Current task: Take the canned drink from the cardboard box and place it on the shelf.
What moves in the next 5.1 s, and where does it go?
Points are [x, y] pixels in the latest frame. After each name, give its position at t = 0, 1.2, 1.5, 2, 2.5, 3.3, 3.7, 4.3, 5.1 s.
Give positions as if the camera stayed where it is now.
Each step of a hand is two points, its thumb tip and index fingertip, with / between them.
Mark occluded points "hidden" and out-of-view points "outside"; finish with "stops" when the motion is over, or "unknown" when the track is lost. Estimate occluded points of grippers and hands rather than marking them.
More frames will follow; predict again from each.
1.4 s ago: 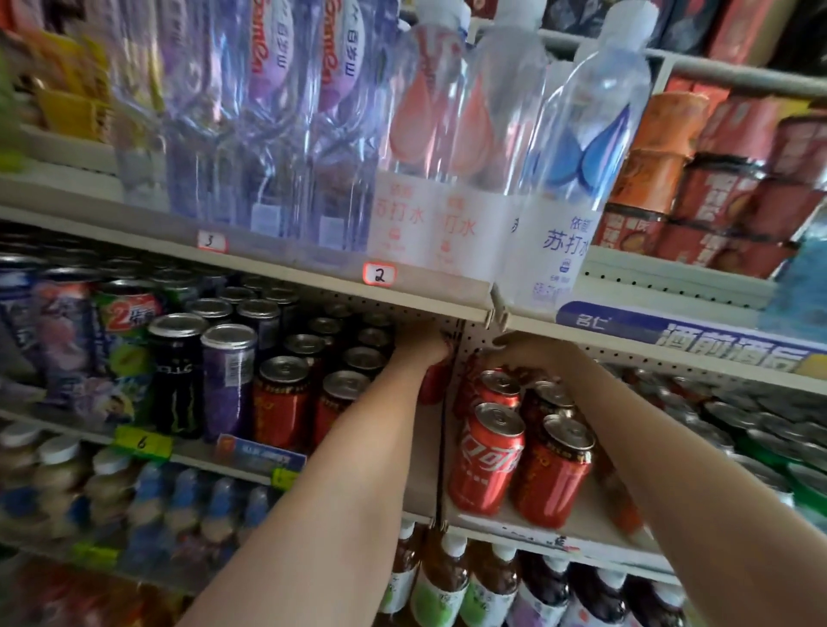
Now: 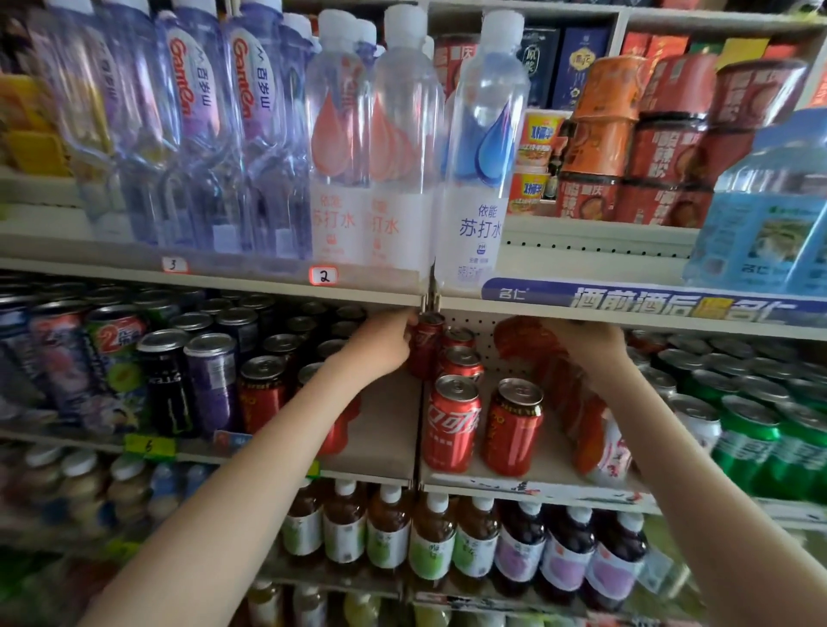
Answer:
red and gold herbal tea can: [523, 339] [357, 413] [363, 414] [372, 408] stops
red and gold herbal tea can: [512, 427] [512, 427] [512, 427] [512, 427] [522, 405] [422, 345] [388, 340] [384, 360] [376, 358]
left hand: [406, 327]/[416, 319] [340, 394]/[348, 356] [363, 409]/[365, 361] [386, 394]/[375, 343] [388, 404]/[382, 373] [382, 405]/[362, 348] [382, 401]/[365, 360] [382, 402]/[376, 347] [477, 417]/[446, 374]
right hand: [527, 312]/[551, 298] [350, 404]/[350, 363] [366, 403]/[362, 365] [462, 377]/[469, 340] [510, 386]/[534, 367] [422, 324]/[433, 301] [368, 345]/[375, 334] [366, 371]/[358, 360] [447, 365]/[455, 340]

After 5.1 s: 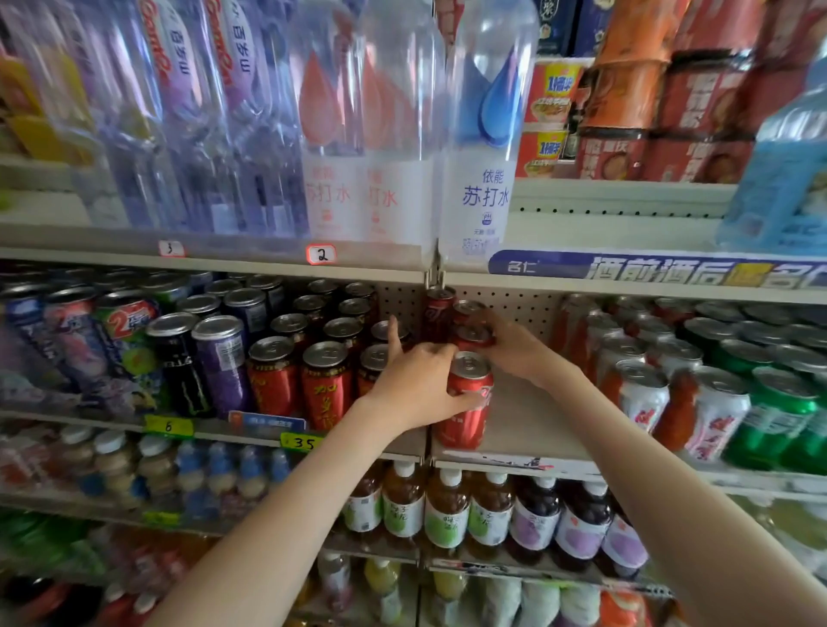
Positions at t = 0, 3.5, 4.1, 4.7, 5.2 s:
red Coca-Cola can: [464, 402] [481, 402] stops
red Coca-Cola can: [438, 312] [470, 299] stops
left hand: [488, 394]/[457, 350] [445, 326]/[443, 346] [474, 329]/[463, 340] [444, 334]/[442, 344] [449, 337]/[448, 344]
right hand: [458, 341]/[467, 314] [472, 283]/[456, 292] [455, 316]/[458, 328] [466, 310]/[464, 328] [480, 307]/[469, 330]

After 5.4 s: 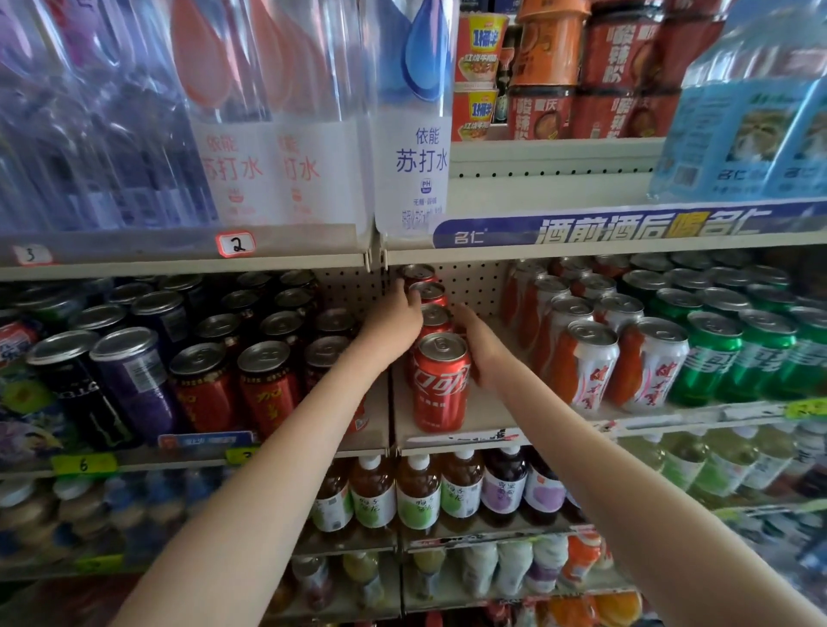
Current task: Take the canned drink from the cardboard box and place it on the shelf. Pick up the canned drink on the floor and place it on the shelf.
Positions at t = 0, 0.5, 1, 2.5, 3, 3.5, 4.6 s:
white and orange can: hidden hidden outside outside outside outside [595, 391]
white and orange can: hidden hidden outside outside outside outside [574, 427]
left hand: [416, 290]/[406, 281] [425, 317]/[413, 311] [383, 441]/[388, 432] outside outside outside [506, 393]/[487, 360]
right hand: [451, 303]/[426, 324] [466, 325]/[428, 341] [431, 474]/[431, 464] outside outside outside [531, 388]/[510, 342]

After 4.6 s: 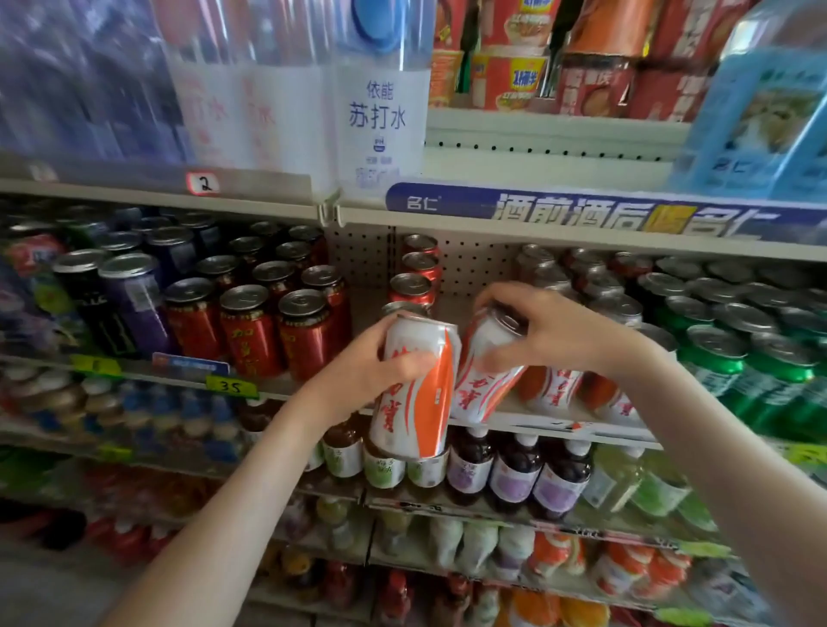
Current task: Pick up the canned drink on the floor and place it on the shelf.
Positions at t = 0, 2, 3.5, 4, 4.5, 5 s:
red Coca-Cola can: [403, 312] [403, 312] [408, 348] stops
white and orange can: [486, 367] [499, 269] hidden [496, 259] stops
white and orange can: [415, 387] [495, 317] [498, 297] [504, 306] stops
left hand: [435, 362]/[439, 331] [515, 319]/[472, 297] [429, 345]/[385, 290] [340, 462]/[342, 456] outside outside
right hand: [477, 365]/[470, 318] [502, 301]/[497, 291] [486, 284]/[488, 263] [374, 470]/[368, 433] outside outside

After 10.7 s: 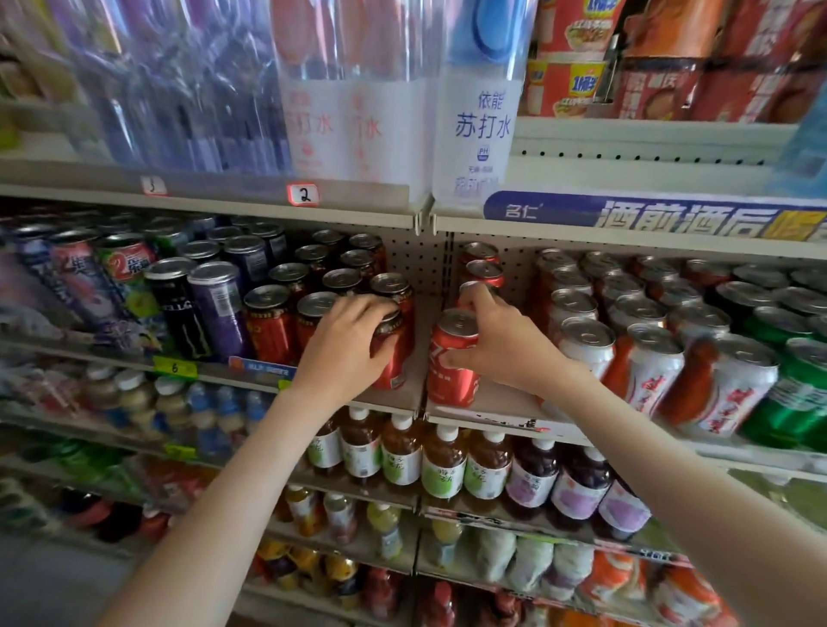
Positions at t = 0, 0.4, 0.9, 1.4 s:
red Coca-Cola can: [454, 358] [428, 353] [435, 352] [439, 352]
red Coca-Cola can: [470, 296] [470, 296] [474, 329] [464, 323]
left hand: [390, 336]/[391, 307] [397, 341]/[395, 305] [442, 341]/[448, 301] [443, 346]/[444, 304]
right hand: [441, 357]/[458, 300] [414, 354]/[429, 302] [486, 331]/[452, 281] [470, 333]/[455, 302]

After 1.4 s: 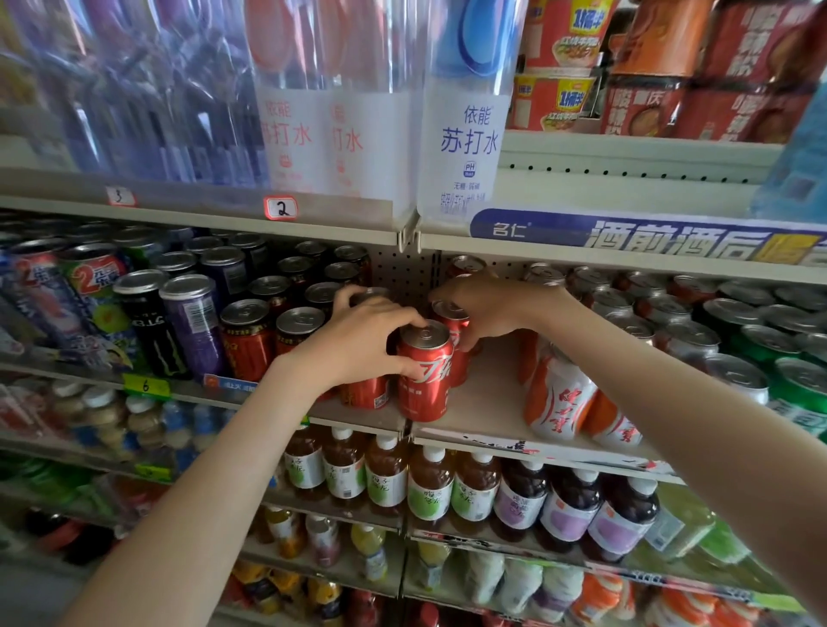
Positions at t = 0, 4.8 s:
red Coca-Cola can: [451, 339] [434, 314]
left hand: [428, 365]/[430, 321] [415, 278]/[416, 275]
right hand: [457, 350]/[441, 317] [438, 242]/[422, 254]

